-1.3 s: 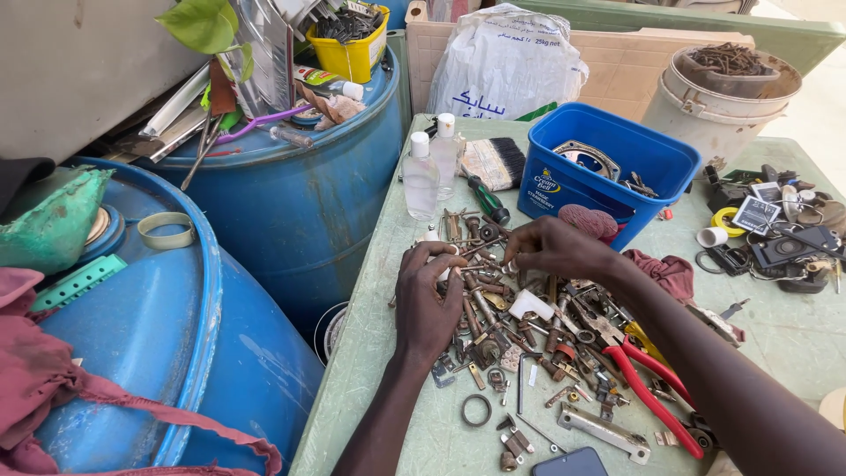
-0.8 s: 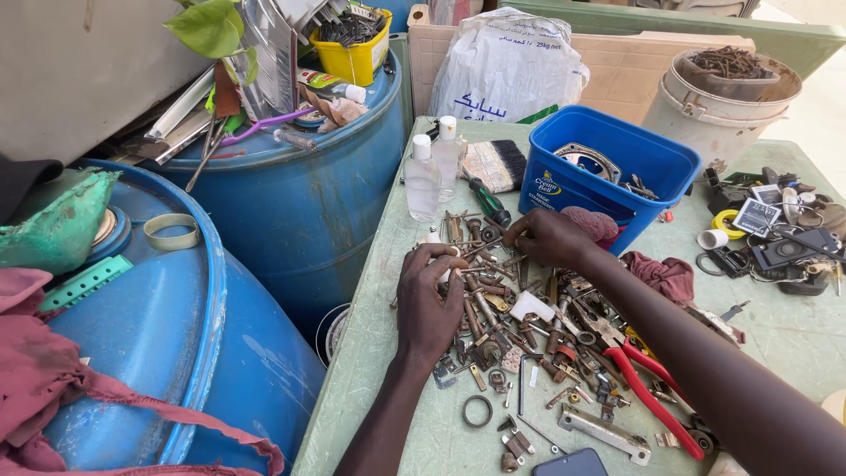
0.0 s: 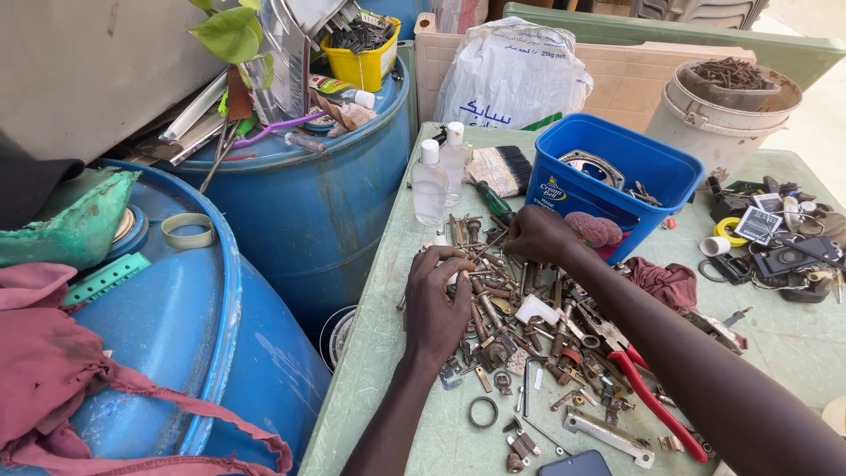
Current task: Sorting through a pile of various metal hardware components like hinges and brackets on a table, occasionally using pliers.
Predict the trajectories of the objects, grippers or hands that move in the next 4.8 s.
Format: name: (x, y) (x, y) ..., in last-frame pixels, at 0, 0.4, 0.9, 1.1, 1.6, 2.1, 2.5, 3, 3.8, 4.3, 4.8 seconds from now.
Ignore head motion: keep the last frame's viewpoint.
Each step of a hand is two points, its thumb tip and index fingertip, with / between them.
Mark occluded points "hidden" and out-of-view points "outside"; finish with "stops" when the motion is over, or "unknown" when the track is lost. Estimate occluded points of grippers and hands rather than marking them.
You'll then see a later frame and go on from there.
handful of metal screws and bolts: hidden hidden (544, 225) (544, 222) (544, 213) (544, 204) (550, 207) hidden hidden hidden hidden
left hand: (460, 277)/(474, 272) (461, 279)/(476, 273) (460, 277)/(475, 271) (460, 278)/(474, 271) (460, 277)/(474, 271) (465, 275)/(479, 269) (479, 265)/(488, 252) (484, 266)/(489, 257) (481, 276)/(489, 270) (477, 273)/(487, 268) (473, 270)/(484, 264)
right hand: (507, 246)/(510, 247) (505, 249)/(518, 257) (529, 196)/(535, 228) (506, 197)/(530, 225) (486, 228)/(484, 224) (541, 169)/(514, 183) (555, 159)/(520, 188) (618, 110)/(609, 126) (526, 275)/(513, 274) (540, 227)/(531, 219) (514, 271)/(515, 262)

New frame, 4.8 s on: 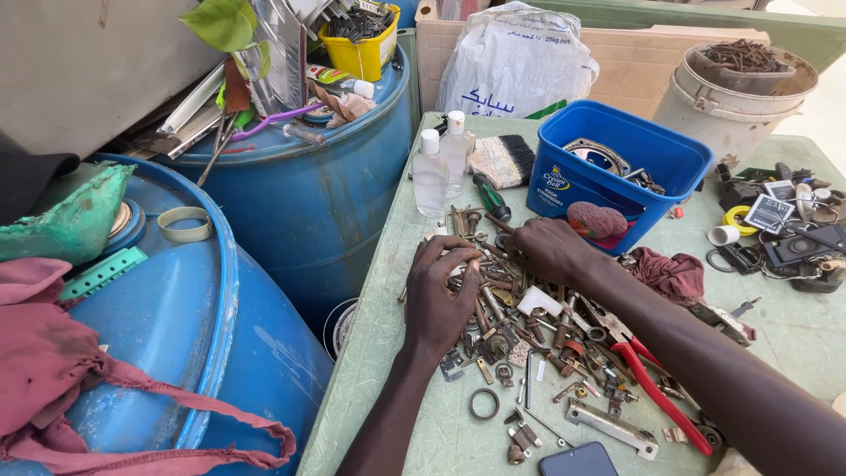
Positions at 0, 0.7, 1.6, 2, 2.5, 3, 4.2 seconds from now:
white plastic fitting: (440, 233) (451, 249) (447, 254) (438, 237) (456, 233) stops
left hand: (469, 262)/(481, 256) (461, 271)/(473, 260) (446, 264)/(459, 253) (445, 271)/(447, 266) (451, 271)/(450, 265) (452, 272)/(461, 259) (480, 291)/(489, 289)
right hand: (514, 262)/(515, 253) (489, 266)/(483, 268) (486, 247)/(492, 253) (467, 273)/(464, 281) (508, 268)/(508, 257) (479, 272)/(477, 277) (585, 303)/(569, 304)

